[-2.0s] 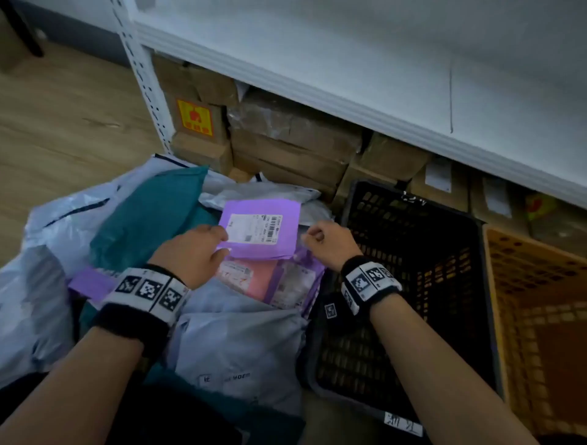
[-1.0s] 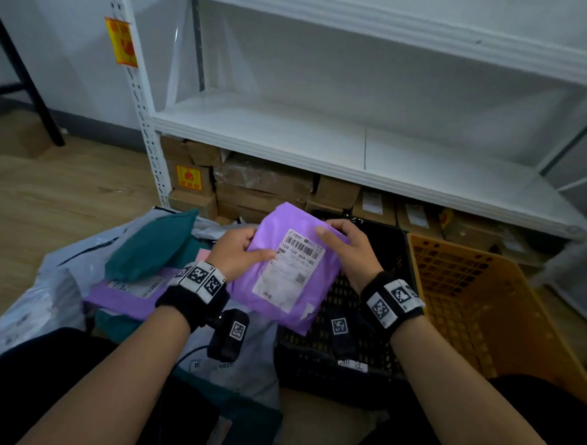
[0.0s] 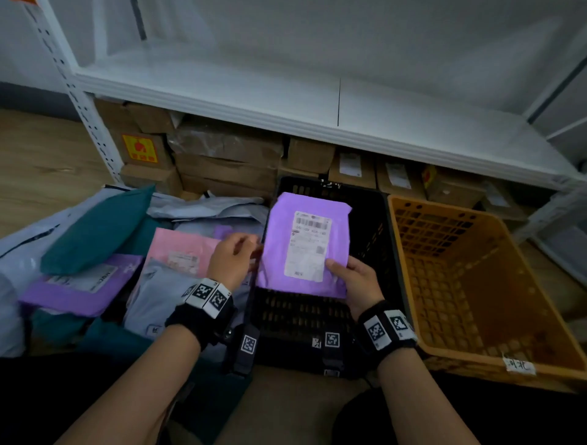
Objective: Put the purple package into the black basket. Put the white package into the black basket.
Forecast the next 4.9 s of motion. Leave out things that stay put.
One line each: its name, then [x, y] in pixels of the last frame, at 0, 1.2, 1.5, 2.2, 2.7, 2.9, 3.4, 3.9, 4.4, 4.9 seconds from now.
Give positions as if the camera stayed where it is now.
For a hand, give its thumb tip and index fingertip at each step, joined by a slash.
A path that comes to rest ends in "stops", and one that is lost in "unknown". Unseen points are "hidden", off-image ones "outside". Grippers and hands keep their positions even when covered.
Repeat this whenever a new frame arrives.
purple package: [305, 246] [295, 251] [295, 250] [298, 271] stops
white package with blank sticker: [206, 209] [206, 209] [206, 209] [202, 211] [216, 202] [209, 187] [216, 191] [288, 185] [308, 201] [305, 169]
left hand: [253, 240]/[256, 243] [268, 257]/[269, 220] [269, 255]/[269, 220] [168, 258]/[173, 250] [157, 242]/[142, 224] [148, 188]/[145, 182] [174, 195]/[178, 185] [230, 222]/[221, 202] [301, 167]/[311, 136] [265, 159]/[258, 149]
right hand: [327, 263]/[325, 257] [281, 282]/[281, 256] [282, 263]/[288, 248] [207, 198]/[217, 203] [197, 197]/[198, 194] [167, 204]/[164, 193] [255, 184]/[266, 177] [339, 180]/[336, 172] [333, 171]/[331, 125] [367, 183]/[361, 181]

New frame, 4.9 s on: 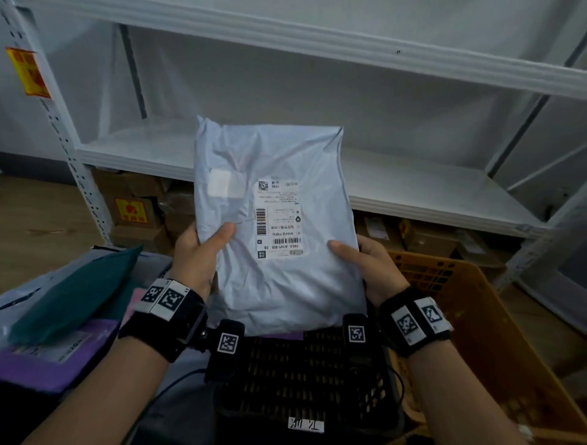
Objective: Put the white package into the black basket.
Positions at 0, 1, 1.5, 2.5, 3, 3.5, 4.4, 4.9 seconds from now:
white package with blank sticker: [278, 229] [293, 250] [295, 306] [290, 320] [292, 357] stops
white package with blue-marked label: [198, 283] [198, 283] [198, 283] [198, 283] [198, 283] [193, 271] [245, 254] [259, 262]
left hand: [234, 226]/[229, 216] [255, 254]/[251, 244] [248, 313]/[246, 284] [242, 318]/[246, 284] [160, 308]/[166, 299] [157, 307]/[163, 297] [207, 247]/[203, 240] [223, 250]/[216, 239]
right hand: [331, 243]/[327, 241] [344, 256]/[340, 250] [325, 305]/[326, 299] [265, 336]/[272, 322] [204, 266]/[205, 254] [206, 248]/[200, 249] [305, 281]/[299, 274] [319, 303]/[315, 292]

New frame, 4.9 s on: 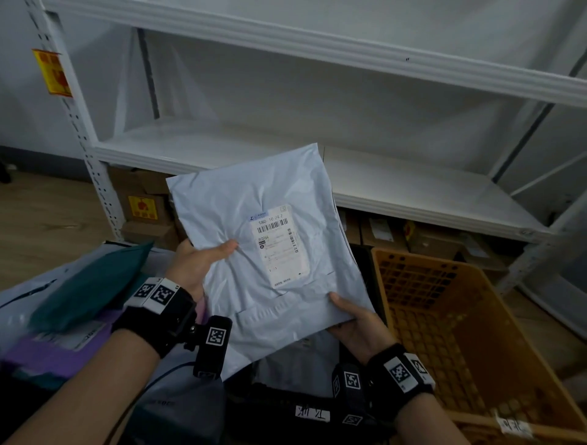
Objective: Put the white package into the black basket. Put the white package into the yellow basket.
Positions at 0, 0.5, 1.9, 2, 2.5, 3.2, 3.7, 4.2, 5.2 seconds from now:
white package with blue-marked label: [271, 257] [309, 291] [301, 323] [302, 321] [285, 345] stops
white package with yellow-marked label: [167, 327] [167, 327] [167, 327] [167, 327] [179, 361] [144, 319] [196, 196] [296, 240] [297, 254]
left hand: [238, 243]/[231, 234] [283, 277]/[277, 263] [250, 317]/[256, 284] [251, 318]/[256, 284] [189, 333]/[195, 311] [151, 264]/[140, 267] [109, 190]/[99, 204] [212, 228]/[166, 198] [248, 249]/[245, 245]
right hand: [327, 297]/[323, 287] [333, 290]/[332, 276] [267, 354]/[268, 320] [269, 353]/[268, 319] [256, 300]/[259, 296] [236, 303]/[250, 287] [243, 285]/[252, 277] [333, 223]/[340, 201] [335, 267]/[335, 256]

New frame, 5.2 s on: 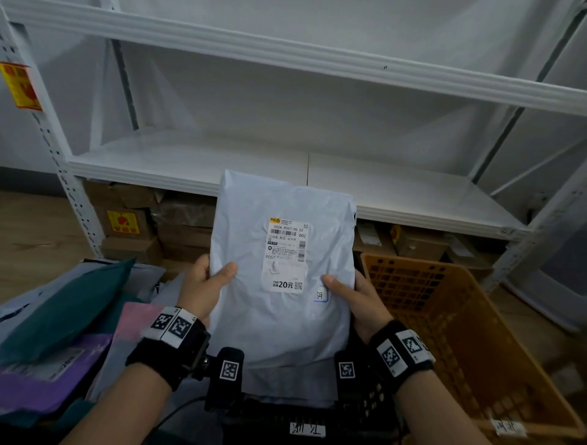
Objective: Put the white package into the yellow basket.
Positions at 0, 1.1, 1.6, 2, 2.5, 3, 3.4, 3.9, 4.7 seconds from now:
white package with yellow-marked label: [283, 271] [294, 322] [295, 332] [294, 328] [289, 342] stops
white package with plain label: [115, 367] [115, 367] [115, 367] [115, 367] [167, 383] [145, 283] [208, 261] [222, 276] [270, 298]
left hand: [234, 264]/[230, 259] [236, 342]/[247, 305] [236, 346]/[247, 305] [235, 344]/[247, 307] [164, 381]/[177, 352] [115, 246]/[109, 245] [170, 299]/[208, 286] [195, 278]/[197, 265] [234, 276]/[236, 267]
right hand: [324, 278]/[323, 266] [313, 310]/[324, 308] [257, 377]/[260, 333] [261, 369]/[264, 333] [247, 325]/[247, 317] [223, 289]/[232, 289] [272, 256]/[266, 249] [250, 286]/[253, 244] [302, 274]/[310, 250]

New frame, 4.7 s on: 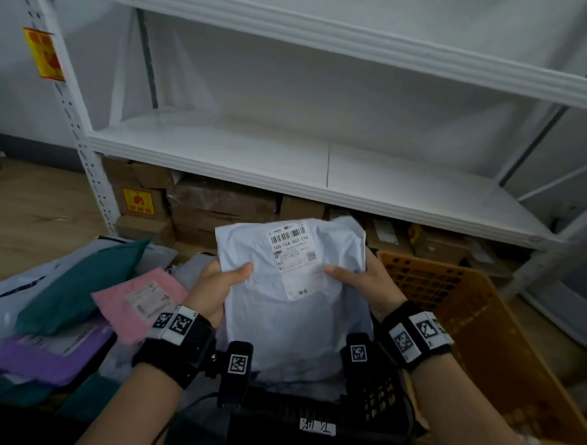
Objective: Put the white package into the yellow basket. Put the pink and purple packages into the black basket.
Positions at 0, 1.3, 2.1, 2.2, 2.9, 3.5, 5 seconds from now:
white package with plain label: [293, 294] [409, 345] [409, 361] [406, 360] [405, 350] [410, 337] [410, 337]
pink package: [142, 303] [142, 303] [142, 303] [142, 303] [142, 303] [142, 303] [158, 290]
left hand: [252, 266]/[254, 257] [400, 327]/[389, 292] [401, 328]/[390, 293] [401, 328]/[390, 294] [400, 327]/[389, 293] [370, 313]/[367, 293] [162, 286]/[154, 280]
right hand: [324, 270]/[331, 245] [388, 382]/[387, 340] [363, 339]/[370, 320] [364, 339]/[371, 316] [369, 366]/[373, 335] [401, 288]/[403, 296] [181, 264]/[175, 249]

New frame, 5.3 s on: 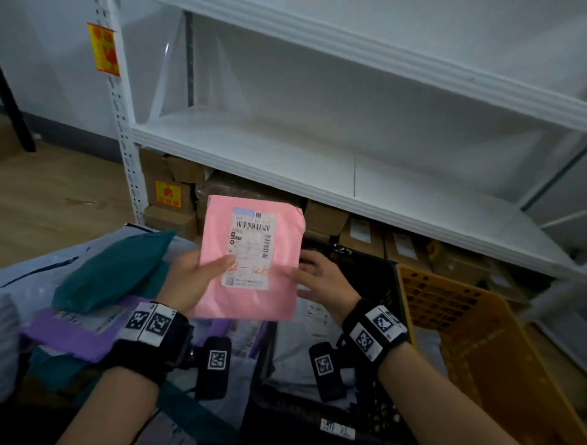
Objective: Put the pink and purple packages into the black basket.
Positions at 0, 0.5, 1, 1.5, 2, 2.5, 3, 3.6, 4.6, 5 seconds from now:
pink package: [249, 257] [300, 271] [334, 286] [301, 390] [286, 417] [284, 417] [297, 391] stops
purple package with printed pattern: [237, 335] [237, 335] [237, 335] [237, 335] [237, 335] [237, 335] [237, 335] [228, 307] [320, 302] [319, 303]
left hand: [232, 260]/[233, 253] [285, 272]/[284, 264] [293, 294]/[291, 287] [269, 338]/[269, 327] [272, 337]/[275, 321] [271, 337]/[271, 330] [272, 344]/[270, 340] [267, 365]/[258, 371] [298, 315]/[301, 302] [298, 317]/[300, 305]
right hand: [281, 267]/[291, 256] [312, 283]/[310, 272] [344, 285]/[344, 280] [297, 370]/[306, 372] [285, 400]/[281, 386] [280, 393]/[283, 394] [273, 264]/[282, 269] [236, 285]/[244, 278] [338, 315]/[330, 303] [335, 317]/[330, 304]

